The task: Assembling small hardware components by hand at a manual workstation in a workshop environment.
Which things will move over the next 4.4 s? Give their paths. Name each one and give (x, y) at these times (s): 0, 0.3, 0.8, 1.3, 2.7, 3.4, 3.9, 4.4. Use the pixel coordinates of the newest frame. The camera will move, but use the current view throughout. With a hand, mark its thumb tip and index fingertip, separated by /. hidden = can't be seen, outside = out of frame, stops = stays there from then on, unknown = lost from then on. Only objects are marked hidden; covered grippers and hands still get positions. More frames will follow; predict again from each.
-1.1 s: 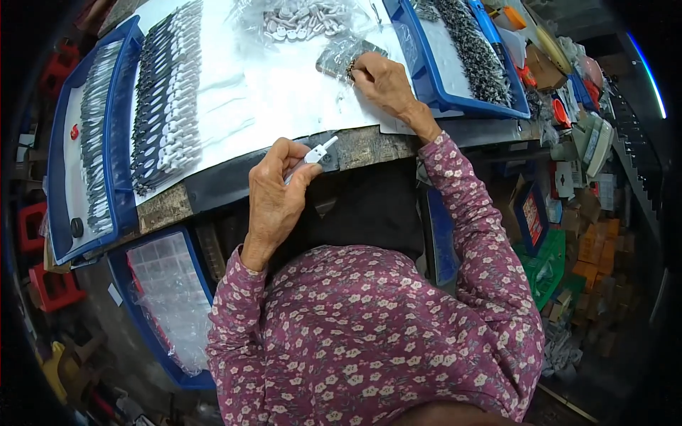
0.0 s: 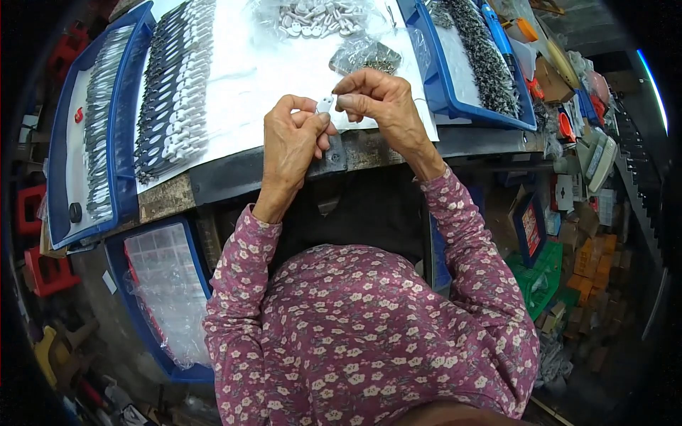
white plastic compass assembly: (325, 106) (323, 108) (337, 109) (350, 119) (332, 117) (326, 119) (322, 121) (286, 173)
left hand: (325, 114)/(320, 110) (325, 115)/(318, 114) (340, 117)/(332, 115) (351, 126)/(346, 122) (334, 124)/(327, 120) (329, 127)/(322, 123) (321, 128)/(315, 126) (274, 182)/(268, 175)
right hand: (342, 100)/(339, 93) (336, 101)/(336, 95) (347, 101)/(347, 92) (360, 110)/(355, 108) (364, 83)/(360, 85) (337, 113)/(337, 111) (333, 113)/(335, 112) (291, 163)/(291, 153)

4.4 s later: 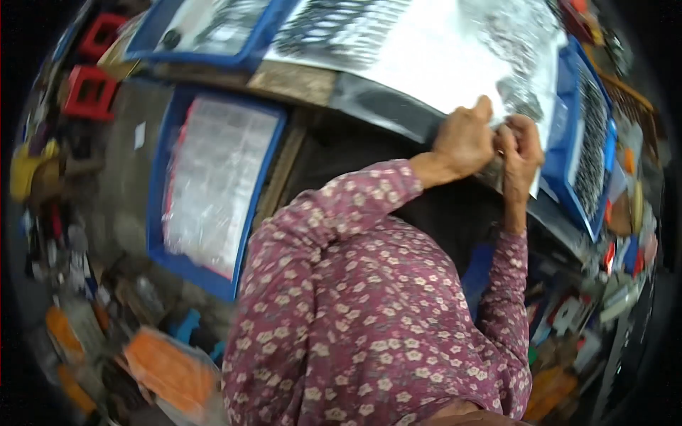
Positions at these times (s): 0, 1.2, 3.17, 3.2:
white plastic compass assembly: (496, 130) (458, 203) (509, 153) (511, 154)
left hand: (488, 129)/(483, 120) (447, 212)/(436, 211) (514, 147)/(506, 151) (515, 148)/(506, 151)
right hand: (502, 127)/(504, 120) (465, 203)/(456, 186) (527, 148)/(518, 144) (527, 147)/(518, 144)

